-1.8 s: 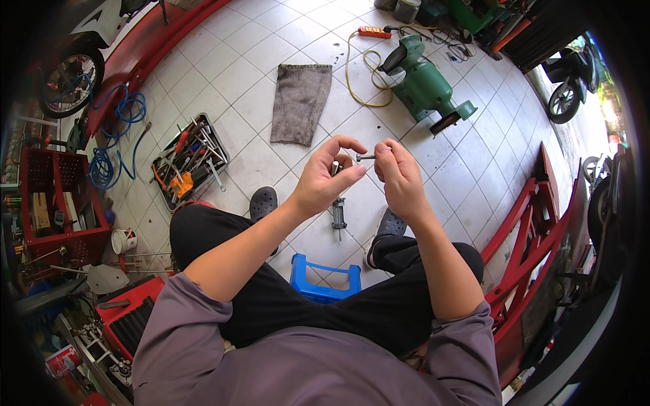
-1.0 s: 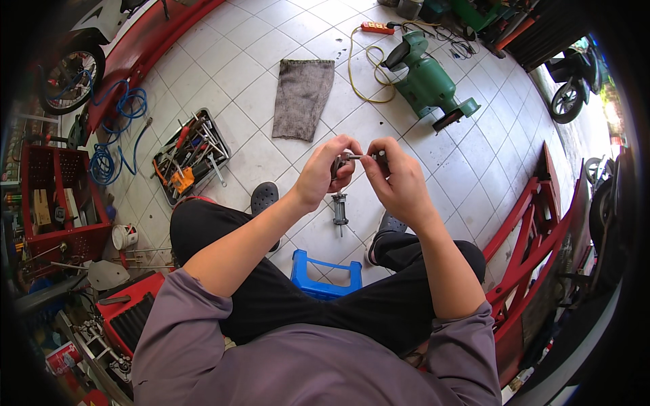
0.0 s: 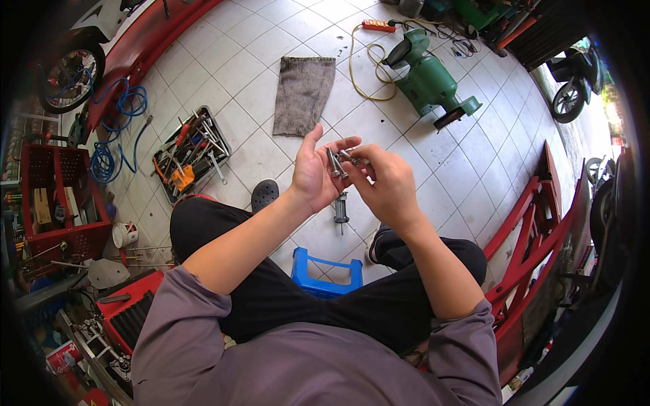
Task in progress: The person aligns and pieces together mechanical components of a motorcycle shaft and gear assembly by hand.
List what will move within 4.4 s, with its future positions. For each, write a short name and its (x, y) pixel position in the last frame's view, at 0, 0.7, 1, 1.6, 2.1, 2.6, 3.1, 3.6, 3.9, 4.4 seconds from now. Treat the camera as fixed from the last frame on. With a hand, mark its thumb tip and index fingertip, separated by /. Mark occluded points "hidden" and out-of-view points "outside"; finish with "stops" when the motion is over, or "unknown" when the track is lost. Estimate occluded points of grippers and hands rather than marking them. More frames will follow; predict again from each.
bunch of steel bolts: (338, 162) (338, 166) (339, 164) (336, 163) (320, 166) (318, 188) (318, 183) (318, 178) stops
left hand: (318, 125)/(355, 141) (346, 137)/(357, 146) (349, 140)/(356, 147) (323, 128)/(356, 140) (317, 145)/(324, 154) (312, 177)/(317, 178) (314, 179)/(315, 178) (312, 178)/(311, 177) stops
right hand: (348, 167)/(357, 153) (370, 157)/(371, 138) (374, 155)/(375, 134) (354, 174)/(353, 156) (384, 139)/(383, 134) (388, 154)/(390, 148) stops

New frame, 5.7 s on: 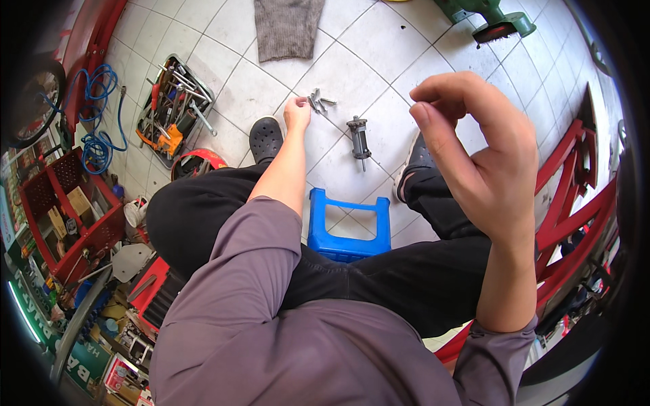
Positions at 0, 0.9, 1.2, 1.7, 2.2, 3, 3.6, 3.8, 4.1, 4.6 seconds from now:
metal shaft and gear assembly: (359, 139) (360, 135) (361, 132) (358, 132) (443, 161) (444, 202) (460, 202) (462, 198) (449, 183) (428, 176)
left hand: (307, 103)/(304, 101) (375, 150)/(350, 143) (377, 143)/(353, 141) (352, 138)/(335, 114) (373, 150)/(374, 91) (379, 181)/(324, 148) (376, 181)/(304, 155) (379, 188)/(299, 131) (371, 175)/(294, 103) (363, 106)/(373, 100)
right hand: (430, 113)/(429, 99) (418, 110)/(424, 99) (426, 105)/(430, 98) (441, 90)/(442, 80) (462, 52)/(460, 57) (530, 51)/(465, 77) (506, 53)/(483, 107) (516, 57)/(483, 105) (518, 56)/(494, 107) (488, 98)/(488, 130)

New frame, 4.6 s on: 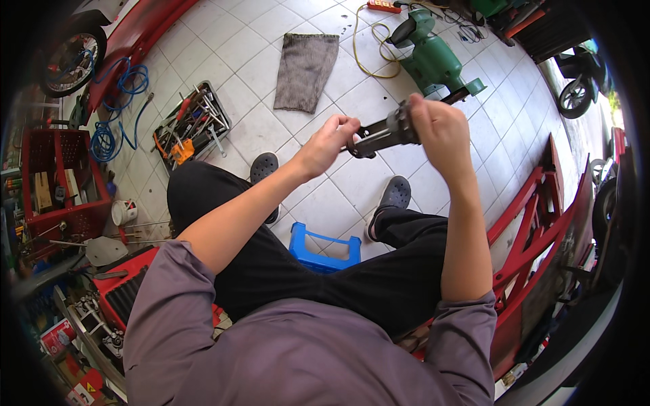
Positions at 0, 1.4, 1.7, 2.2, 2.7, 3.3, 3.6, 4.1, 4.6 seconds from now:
metal shaft and gear assembly: (384, 133) (359, 163) (360, 157) (366, 169) (373, 167) (340, 157) (369, 165) (357, 166) (353, 171)
left hand: (353, 122)/(359, 127) (373, 191)/(376, 127) (343, 135)/(332, 87) (376, 197)/(376, 118) (271, 64)/(267, 51) (355, 188)/(369, 133) (289, 81)/(286, 60) (365, 174)/(369, 110) (365, 196)/(380, 146)
right hand: (412, 101)/(421, 126) (365, 147)/(378, 155) (362, 141)/(383, 157) (361, 145)/(382, 158) (364, 137)/(384, 154) (349, 156)/(366, 167) (367, 143)/(386, 156) (363, 151)/(383, 162) (360, 153)/(379, 165)

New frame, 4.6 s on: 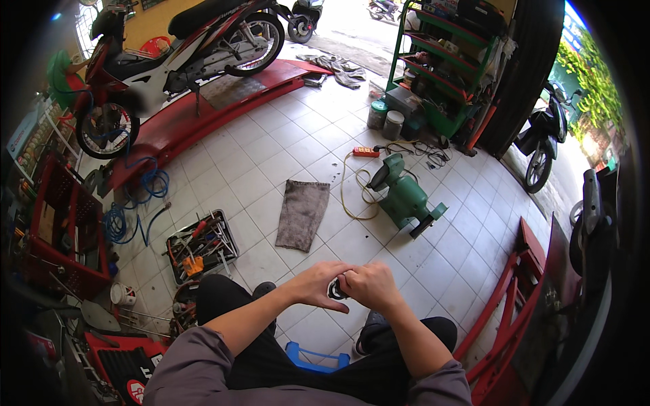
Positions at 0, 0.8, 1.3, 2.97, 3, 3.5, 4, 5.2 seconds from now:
metal shaft and gear assembly: (337, 289) (340, 281) (338, 284) (349, 282) (349, 282) (350, 286) (349, 284) (354, 277)
left hand: (347, 306)/(356, 272) (338, 287)/(344, 266) (343, 286)/(346, 275) (339, 277)/(345, 263) (338, 276)/(344, 263) (337, 271)/(340, 262) (336, 274)/(337, 266) (333, 278)/(335, 264)
right hand: (342, 277)/(356, 285) (344, 274)/(357, 283) (340, 275)/(354, 283) (331, 285)/(332, 271) (331, 285)/(332, 273) (331, 285)/(334, 282) (330, 288)/(336, 283) (340, 289)/(354, 271)

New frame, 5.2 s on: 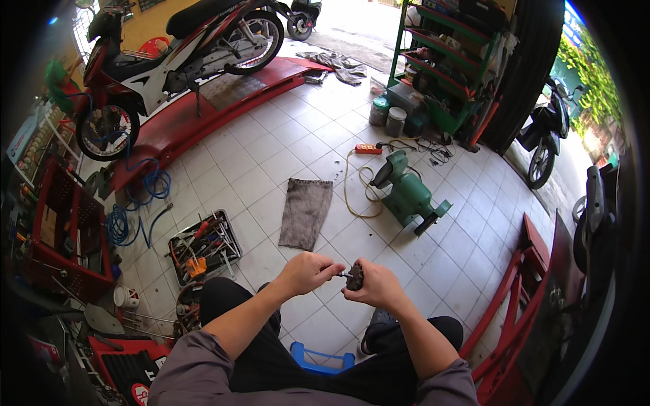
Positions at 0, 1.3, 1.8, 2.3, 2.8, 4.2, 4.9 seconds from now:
metal shaft and gear assembly: (359, 278) (370, 270) stops
left hand: (338, 280)/(339, 266) (340, 267)/(338, 260) (347, 270)/(343, 263) (340, 274)/(335, 265) stops
right hand: (345, 291)/(359, 272) (359, 277)/(363, 257) stops

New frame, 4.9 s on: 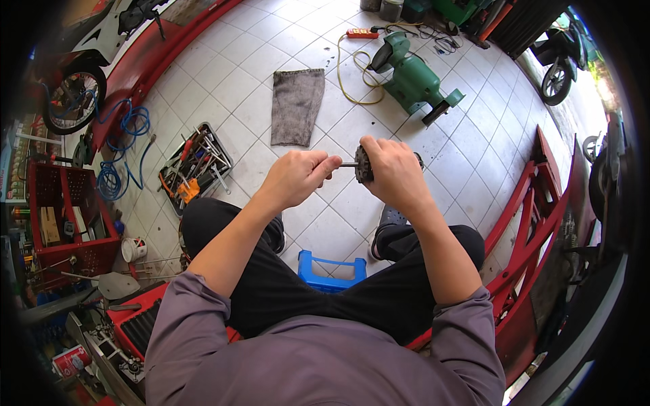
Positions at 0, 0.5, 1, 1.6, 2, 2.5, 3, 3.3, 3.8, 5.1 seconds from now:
metal shaft and gear assembly: (374, 163) (374, 163) (373, 164) (384, 163) (382, 160) (378, 166) (382, 169) (379, 167) (355, 167) (357, 168)
left hand: (338, 170)/(327, 165) (342, 164)/(330, 164) (337, 169)/(326, 167) (337, 170)/(330, 163) (331, 164)/(331, 157) (347, 193)/(337, 167) (345, 184)/(339, 167) (342, 170)/(340, 160) (334, 160)/(335, 143) (332, 165)/(337, 155)
right hand: (368, 172)/(366, 147) (367, 171)/(367, 147) (367, 172)/(366, 147) (368, 159)/(366, 149) (367, 158)/(365, 152) (365, 166)/(363, 161) (369, 170)/(366, 160) (371, 175)/(370, 153) (344, 187)/(351, 157) (348, 187)/(355, 157)

